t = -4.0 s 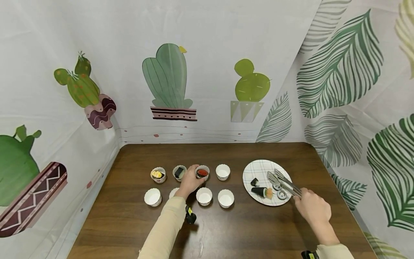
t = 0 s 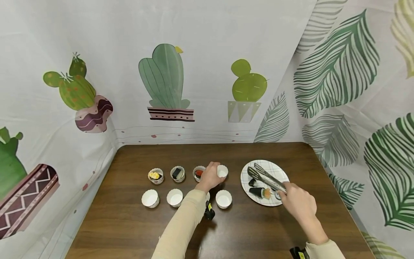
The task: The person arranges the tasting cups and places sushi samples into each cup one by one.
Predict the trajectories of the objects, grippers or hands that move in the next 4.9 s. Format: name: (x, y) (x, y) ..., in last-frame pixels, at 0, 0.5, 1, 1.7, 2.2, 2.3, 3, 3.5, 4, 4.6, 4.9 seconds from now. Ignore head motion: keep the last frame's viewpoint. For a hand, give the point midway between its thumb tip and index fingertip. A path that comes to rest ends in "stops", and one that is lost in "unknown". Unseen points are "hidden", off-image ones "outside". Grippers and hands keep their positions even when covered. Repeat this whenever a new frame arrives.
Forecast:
metal serving tongs: (268, 178) (256, 176) (246, 175) (237, 174) (237, 174) (236, 174) (246, 173) (257, 174) (264, 179) (268, 183) (268, 183)
sushi piece with yellow center: (253, 170) (243, 169) (231, 169) (222, 170) (222, 171) (221, 174) stops
right hand: (284, 189) (272, 184) (261, 183) (253, 182) (252, 182) (252, 182) (262, 181) (273, 182) (280, 187) (285, 192) (285, 191)

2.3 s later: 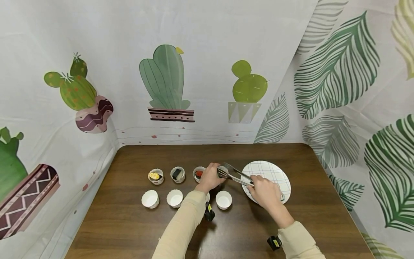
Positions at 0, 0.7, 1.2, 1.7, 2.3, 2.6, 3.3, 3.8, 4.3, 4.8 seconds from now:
metal serving tongs: (237, 175) (247, 174) (257, 175) (264, 179) (269, 184) (268, 184) (272, 184) (275, 185) stops
left hand: (224, 173) (224, 172) (223, 172) (224, 172) (224, 173) (224, 173) (224, 173) (223, 172) (224, 168) (215, 168)
right hand: (252, 183) (262, 182) (273, 182) (280, 188) (285, 193) (285, 192) (289, 192) (291, 195) stops

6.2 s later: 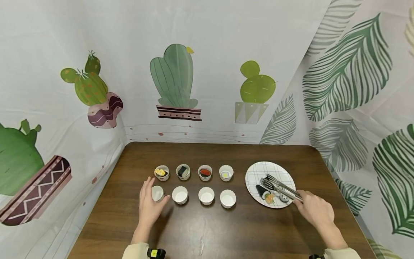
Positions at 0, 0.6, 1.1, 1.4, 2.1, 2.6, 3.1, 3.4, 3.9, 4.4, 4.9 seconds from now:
metal serving tongs: (283, 189) (283, 188) (283, 187) (283, 186) (281, 185) (273, 180) (260, 176) (249, 174) (232, 174) (217, 175) (201, 177)
small rice ball with seaweed patch: (267, 181) (267, 180) (266, 178) (266, 177) (264, 176) (256, 172) (244, 168) (233, 167) (217, 168) (202, 170) (187, 175)
left hand: (162, 188) (157, 193) stops
right hand: (299, 198) (299, 198) (299, 198) (299, 197) (297, 195) (289, 190) (275, 184) (265, 181) (248, 180) (233, 181) (218, 182)

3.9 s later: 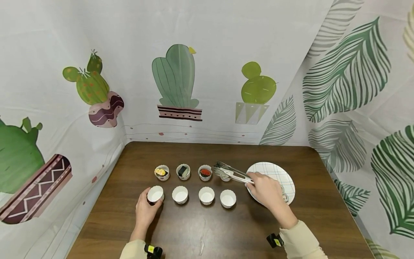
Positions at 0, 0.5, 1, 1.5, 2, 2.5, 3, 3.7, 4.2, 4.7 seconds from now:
metal serving tongs: (233, 173) (218, 175) (202, 177) (189, 181) (177, 185) (170, 189) (168, 191) (170, 191) (176, 190) (187, 187)
small rice ball with seaweed patch: (218, 168) (203, 170) (188, 174) (174, 179) (163, 184) (156, 189) (154, 191) (156, 196) stops
right hand: (249, 180) (234, 180) (219, 181) (204, 184) (193, 188) (187, 191) (185, 193) (188, 193) (192, 192) (203, 190)

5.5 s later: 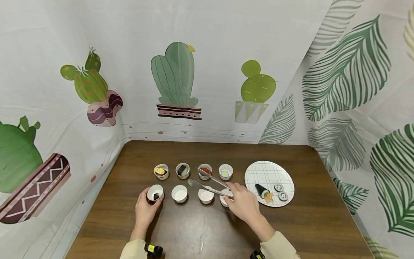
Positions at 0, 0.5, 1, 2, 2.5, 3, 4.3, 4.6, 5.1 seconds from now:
metal serving tongs: (211, 183) (236, 183) (260, 184) (290, 193) (292, 196) (291, 196) (291, 192) (291, 191) (289, 190)
round maki roll slice: (278, 188) (278, 188) (278, 188) (278, 188) (278, 188) (280, 187) (280, 182) (279, 180) (277, 178)
left hand: (155, 195) (155, 195) (155, 195) (155, 195) (155, 195) (155, 195) (155, 195) (155, 195) (161, 188)
right hand: (227, 191) (251, 191) (274, 194) (306, 206) (309, 208) (308, 209) (308, 206) (308, 204) (305, 202)

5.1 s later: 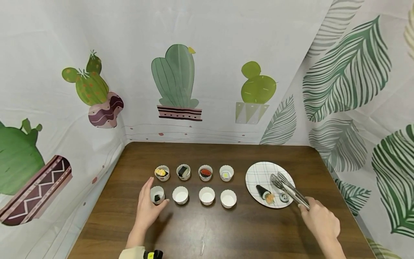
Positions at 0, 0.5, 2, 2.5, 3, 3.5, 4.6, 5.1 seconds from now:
metal serving tongs: (290, 191) (287, 189) (280, 189) (271, 185) (257, 182) (242, 181) (208, 190) (197, 192)
round maki roll slice: (278, 179) (275, 179) (267, 179) (257, 174) (243, 173) (227, 173) (193, 184) (183, 189)
left hand: (162, 190) (176, 190) (182, 194) stops
right hand: (307, 204) (303, 203) (295, 202) (286, 197) (271, 192) (257, 191) (224, 195) (215, 197)

